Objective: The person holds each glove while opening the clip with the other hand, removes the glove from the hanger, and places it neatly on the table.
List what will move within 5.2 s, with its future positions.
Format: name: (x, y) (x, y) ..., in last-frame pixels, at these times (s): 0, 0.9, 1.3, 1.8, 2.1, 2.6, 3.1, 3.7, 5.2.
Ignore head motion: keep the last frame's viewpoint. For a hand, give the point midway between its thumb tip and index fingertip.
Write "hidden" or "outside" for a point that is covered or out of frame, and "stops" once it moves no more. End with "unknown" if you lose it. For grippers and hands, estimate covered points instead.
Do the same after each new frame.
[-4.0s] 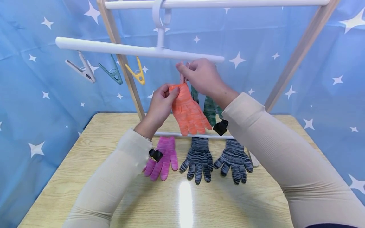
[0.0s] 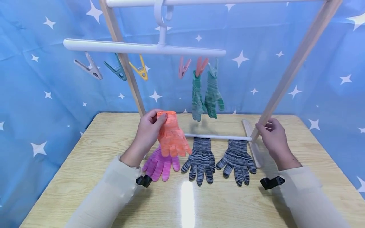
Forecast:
orange knit glove: (172, 135) (175, 136) (174, 136) (171, 137) (171, 137) (170, 137) (168, 137) (162, 139) (131, 146)
left hand: (171, 114) (173, 116) (173, 116) (169, 117) (169, 117) (168, 117) (166, 117) (159, 117) (134, 120)
right hand: (265, 120) (256, 127) (255, 130) stops

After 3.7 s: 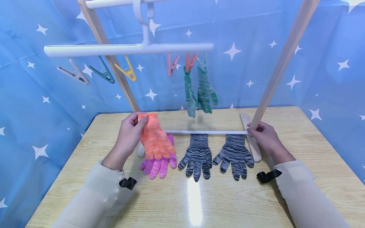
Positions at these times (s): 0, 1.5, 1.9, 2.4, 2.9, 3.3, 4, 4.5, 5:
orange knit glove: (155, 137) (129, 144) (127, 143) (127, 140) (130, 135) (132, 132) (132, 133) (129, 137) (129, 137)
left hand: (152, 116) (129, 120) (130, 121) (132, 119) (135, 116) (137, 114) (136, 117) (137, 119) (135, 114)

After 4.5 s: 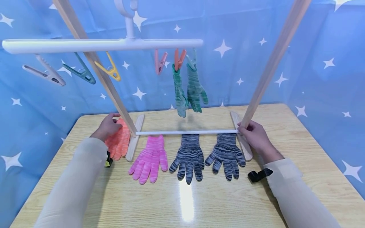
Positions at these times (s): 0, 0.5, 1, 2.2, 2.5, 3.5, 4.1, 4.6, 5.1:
green knit glove: (180, 92) (180, 92) (180, 92) (180, 92) (180, 92) (180, 92) (180, 89) (182, 100) (182, 98)
left hand: (124, 120) (122, 115) (125, 115) (173, 100) (177, 98) (182, 78) (184, 78) (187, 84) (184, 93)
right hand: (243, 126) (243, 126) (244, 126) (244, 126) (243, 127) (243, 127) (243, 127) (245, 124) (247, 119)

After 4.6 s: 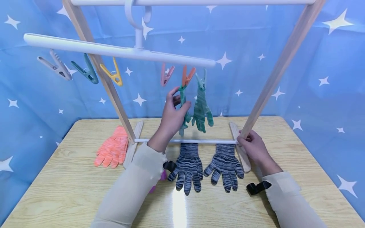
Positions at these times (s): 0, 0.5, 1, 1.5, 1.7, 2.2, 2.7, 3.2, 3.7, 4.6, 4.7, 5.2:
green knit glove: (184, 108) (185, 106) (187, 110) (190, 112) (192, 112) (192, 112) (192, 116) stops
orange clothes clip: (187, 77) (187, 77) (187, 77) (187, 77) (187, 77) (187, 77) (187, 77) (187, 77) (185, 85) stops
left hand: (189, 93) (187, 101) (189, 109) (193, 112) (194, 112) (195, 113) (197, 114) (197, 113) (197, 115) (198, 119) stops
right hand: (243, 134) (246, 129) (250, 125) (262, 117) (256, 120) (226, 121) (201, 99) (201, 88) (198, 85) (193, 84) stops

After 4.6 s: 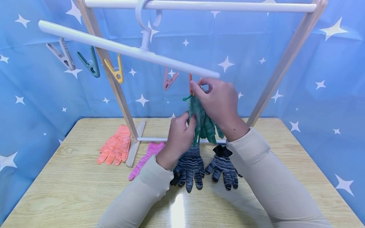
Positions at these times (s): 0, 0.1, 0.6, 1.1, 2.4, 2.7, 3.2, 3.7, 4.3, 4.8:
orange clothes clip: (193, 84) (193, 84) (193, 82) (193, 81) (196, 78) (197, 78) (167, 62) stops
right hand: (198, 85) (198, 86) (197, 88) (196, 86) (200, 81) (202, 80) (208, 77) (232, 92) (259, 108) (259, 113)

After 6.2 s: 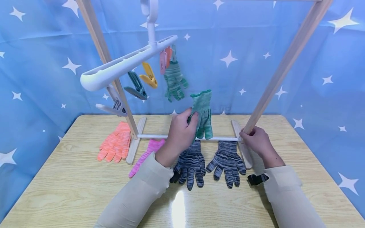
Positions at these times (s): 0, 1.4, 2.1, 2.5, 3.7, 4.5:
green knit glove: (202, 113) (192, 125) (161, 138) (141, 150) (114, 180) (106, 195)
left hand: (198, 119) (187, 123) (160, 133) (143, 140) (117, 168) (106, 182)

